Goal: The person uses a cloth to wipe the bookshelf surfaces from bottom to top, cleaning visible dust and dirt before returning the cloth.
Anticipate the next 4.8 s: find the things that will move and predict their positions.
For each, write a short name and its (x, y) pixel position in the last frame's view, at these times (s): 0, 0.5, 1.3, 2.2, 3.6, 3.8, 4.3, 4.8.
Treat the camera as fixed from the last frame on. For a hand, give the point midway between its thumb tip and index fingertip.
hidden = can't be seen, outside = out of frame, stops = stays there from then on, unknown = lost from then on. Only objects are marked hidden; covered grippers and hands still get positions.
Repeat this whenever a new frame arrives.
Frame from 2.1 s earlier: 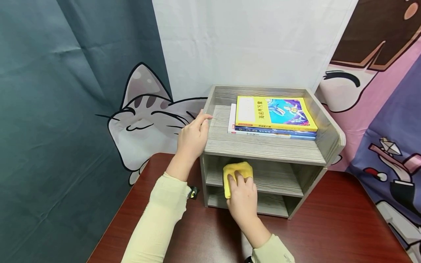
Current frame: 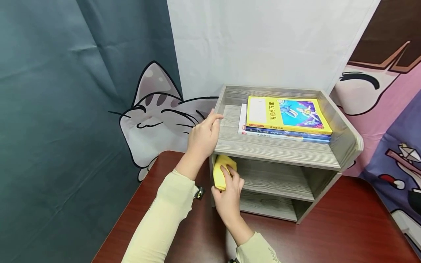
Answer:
yellow cleaning cloth: (223, 170) (222, 167) (226, 167) (288, 163) (346, 136) (346, 137) (342, 138) (339, 142)
right hand: (218, 177) (218, 171) (223, 169) (297, 167) (331, 149) (330, 151) (327, 157) (323, 161)

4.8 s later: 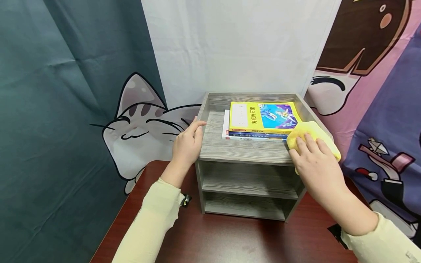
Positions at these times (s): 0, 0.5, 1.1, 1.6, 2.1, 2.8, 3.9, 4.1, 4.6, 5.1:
yellow cleaning cloth: (312, 140) (309, 145) (301, 147) (299, 147) (297, 147) (294, 144) (279, 144) (273, 144) (266, 143) (261, 143)
left hand: (202, 125) (202, 124) (199, 119) (203, 159) (203, 162) stops
right hand: (300, 159) (298, 161) (294, 162) (293, 161) (292, 161) (294, 155) (277, 155) (270, 154) (263, 155) (257, 155)

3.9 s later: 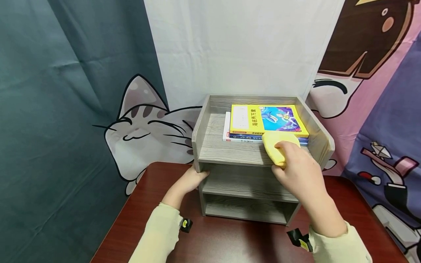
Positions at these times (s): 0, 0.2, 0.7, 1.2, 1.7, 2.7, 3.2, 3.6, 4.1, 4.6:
yellow cleaning cloth: (280, 146) (273, 146) (267, 145) (262, 145) (255, 145) (241, 145) (233, 145) (224, 145) (213, 143) (207, 144)
right hand: (278, 157) (270, 157) (263, 157) (257, 157) (250, 157) (238, 157) (229, 157) (221, 157) (212, 153) (202, 154)

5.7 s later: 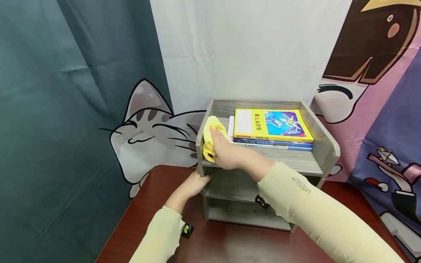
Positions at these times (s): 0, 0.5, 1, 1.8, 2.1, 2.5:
yellow cleaning cloth: (213, 137) (215, 130) (216, 124) (218, 118) (218, 117) (216, 110)
right hand: (211, 141) (213, 130) (214, 122) (217, 115) (215, 118) (215, 104)

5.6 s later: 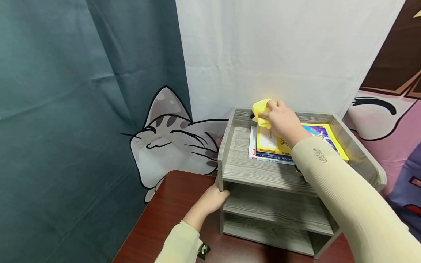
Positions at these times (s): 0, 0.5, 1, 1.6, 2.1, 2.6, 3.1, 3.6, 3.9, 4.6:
yellow cleaning cloth: (263, 113) (276, 114) (289, 115) (309, 116) (314, 116) (325, 118) (333, 128) (353, 137) (355, 141) (356, 157)
right hand: (265, 119) (277, 120) (288, 122) (312, 124) (316, 125) (317, 129) (320, 134) (322, 146) (327, 151) (335, 169)

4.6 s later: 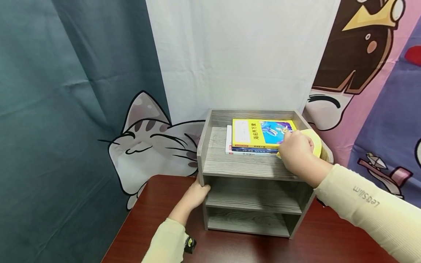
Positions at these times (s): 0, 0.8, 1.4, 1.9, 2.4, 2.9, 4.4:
yellow cleaning cloth: (310, 143) (312, 155) (310, 166) (319, 181) (338, 200) (328, 198) (309, 210)
left hand: (205, 179) (205, 180) (205, 180) (204, 180) (204, 176) (187, 185) (193, 198)
right hand: (295, 155) (295, 170) (301, 180) (319, 199) (344, 211) (331, 204) (309, 217)

